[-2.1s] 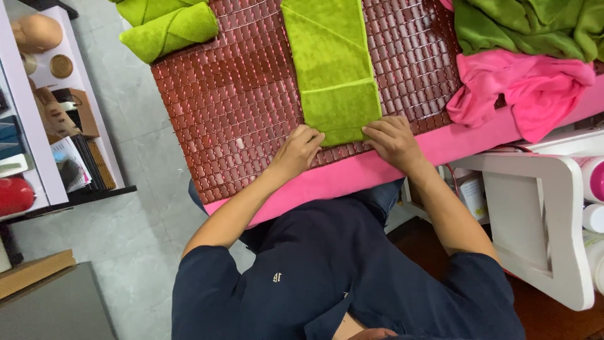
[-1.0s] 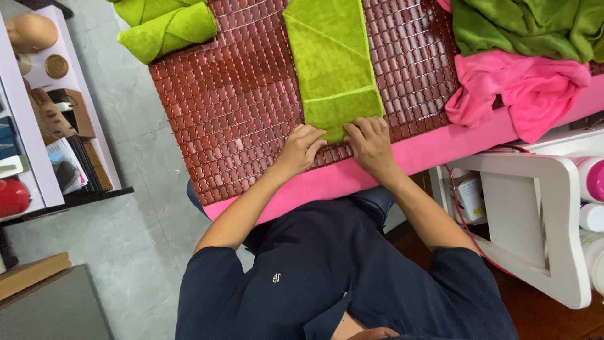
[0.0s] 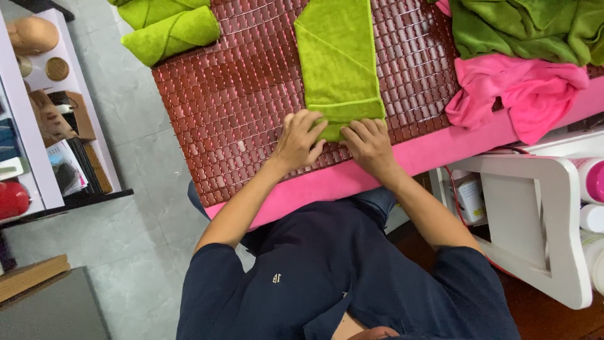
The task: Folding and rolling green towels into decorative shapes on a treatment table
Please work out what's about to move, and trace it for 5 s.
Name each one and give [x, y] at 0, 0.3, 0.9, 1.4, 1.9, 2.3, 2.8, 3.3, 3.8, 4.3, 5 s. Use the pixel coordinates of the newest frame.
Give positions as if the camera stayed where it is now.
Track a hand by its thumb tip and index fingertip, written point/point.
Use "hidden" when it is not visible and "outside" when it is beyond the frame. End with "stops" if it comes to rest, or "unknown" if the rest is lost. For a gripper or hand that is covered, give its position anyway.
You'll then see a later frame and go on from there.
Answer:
green towel: [339, 71] [340, 64] [346, 68] [348, 73] [354, 80] [354, 79] [358, 89] [355, 97] [357, 92] [354, 93] [358, 108]
left hand: [327, 141]/[327, 127] [328, 127]/[329, 112] [325, 136]/[324, 114] [325, 121]/[317, 116] [322, 130]/[323, 110] [325, 117]/[323, 106] [323, 131]/[325, 108] [321, 125]/[321, 108] [326, 107]/[321, 89] [329, 104]/[316, 82] [350, 123]/[361, 96]
right hand: [338, 138]/[343, 127] [341, 120]/[346, 113] [336, 126]/[342, 115] [330, 130]/[342, 113] [336, 121]/[350, 120] [332, 133]/[341, 114] [331, 130]/[344, 116] [332, 135]/[334, 116] [336, 127]/[337, 102] [342, 120]/[345, 93] [364, 136]/[379, 90]

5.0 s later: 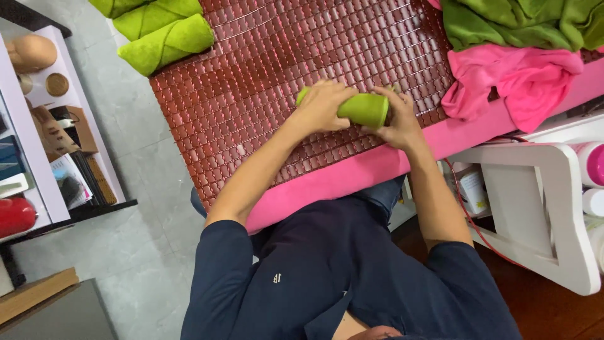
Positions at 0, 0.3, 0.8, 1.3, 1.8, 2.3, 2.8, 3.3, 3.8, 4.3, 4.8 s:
green towel: [353, 108] [338, 113] [335, 105] [306, 104] [310, 138] [309, 109] [329, 100] [323, 105] [304, 112] [288, 119] [286, 118]
left hand: [346, 123]/[356, 96] [331, 116]/[338, 106] [321, 111]/[325, 95] [279, 114]/[287, 94] [306, 169]/[268, 120] [305, 118]/[304, 94] [321, 107]/[311, 93] [311, 109]/[300, 67] [288, 131]/[269, 114] [265, 112]/[267, 99] [307, 92]/[295, 74]
right hand: [361, 135]/[373, 89] [367, 113]/[370, 108] [385, 83]/[377, 71] [314, 130]/[322, 92] [336, 145]/[316, 119] [329, 123]/[325, 85] [362, 89]/[364, 75] [329, 87]/[318, 66] [293, 114]/[285, 88] [298, 115]/[296, 96] [222, 206]/[211, 174]

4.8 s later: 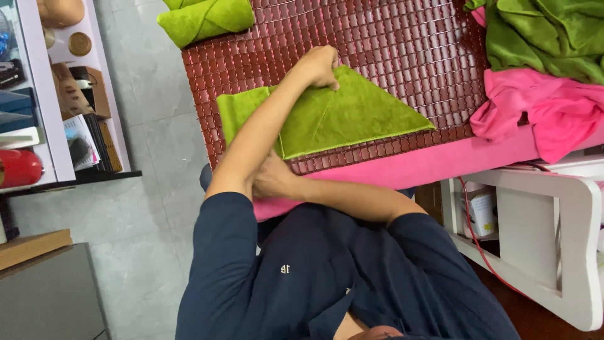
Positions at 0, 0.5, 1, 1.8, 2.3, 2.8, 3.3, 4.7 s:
green towel: [316, 115] [311, 113] [313, 99] [320, 113] [355, 122] [365, 145] [344, 115] [309, 124]
left hand: [340, 92]/[332, 73] [335, 79]/[333, 68] [269, 85]/[263, 75] [277, 153]/[282, 141] [273, 166]/[280, 159] [246, 131]/[248, 126] [229, 126]/[219, 108] [332, 88]/[330, 74]
right hand: [240, 194]/[234, 160] [237, 173]/[228, 160] [373, 151]/[368, 158] [397, 131]/[397, 128] [485, 143]/[493, 120] [507, 74]/[510, 66] [459, 71]/[473, 49] [347, 134]/[338, 117]

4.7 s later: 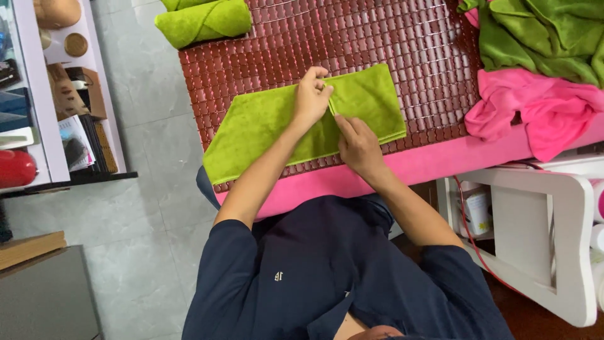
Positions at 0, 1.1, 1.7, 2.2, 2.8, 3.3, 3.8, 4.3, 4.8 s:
green towel: [307, 123] [308, 116] [346, 114] [336, 107] [306, 114] [294, 111] [293, 111] [302, 109] [320, 108]
left hand: [330, 88]/[328, 74] [346, 128]/[347, 95] [353, 149]/[354, 92] [341, 135]/[322, 89] [222, 144]/[201, 139] [204, 155]/[192, 154] [226, 108]/[221, 95] [236, 88]/[235, 83] [253, 90]/[252, 82]
right hand: [345, 133]/[335, 116] [373, 93]/[390, 68] [352, 103]/[374, 65] [317, 100]/[321, 67] [307, 108]/[316, 71] [300, 105]/[308, 67] [306, 107]/[313, 73] [375, 89]/[385, 79] [401, 97]/[399, 83]

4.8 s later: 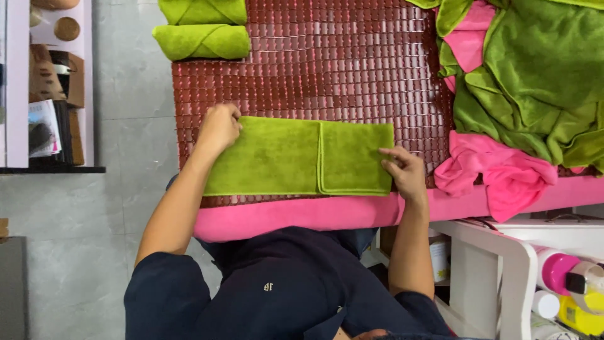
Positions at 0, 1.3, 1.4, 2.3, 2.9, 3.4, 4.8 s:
green towel: [302, 157] [354, 87] [352, 90] [348, 112] stops
left hand: [239, 127]/[240, 119] [339, 182]/[345, 167] [336, 178]/[342, 167] [305, 180]/[304, 180] [307, 178]/[315, 176] [310, 176]/[316, 171] [319, 181]/[326, 170]
right hand: [380, 161]/[379, 148] [383, 172]/[380, 162] [381, 170]/[376, 162] [356, 189]/[357, 189] [359, 178]/[360, 174] [343, 180]/[343, 175] [335, 153]/[344, 143]

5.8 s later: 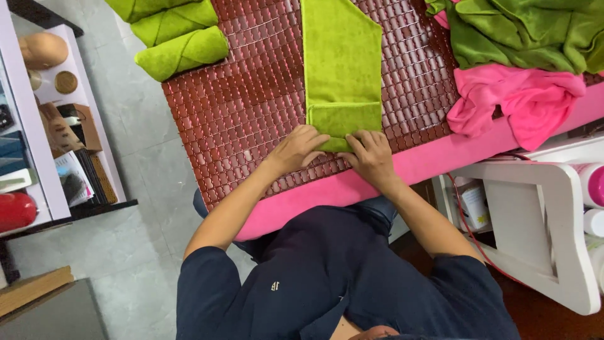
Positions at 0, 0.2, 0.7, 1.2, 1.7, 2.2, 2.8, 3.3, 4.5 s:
green towel: [343, 76] [342, 76] [343, 74] [344, 73] [345, 73] [346, 93] [338, 101] [340, 99] [324, 110]
left hand: [325, 153]/[331, 137] [324, 141]/[324, 138] [327, 155]/[324, 137] [323, 133]/[320, 129] [322, 134]/[326, 117] [325, 150]/[328, 137] [320, 152]/[319, 141] [322, 149]/[327, 129] [313, 152]/[316, 130]
right hand: [337, 152]/[346, 135] [342, 140]/[348, 134] [338, 147]/[344, 135] [332, 137]/[342, 126] [334, 139]/[343, 117] [340, 148]/[345, 134] [335, 152]/[343, 138] [327, 153]/[341, 133] [325, 140]/[330, 129]

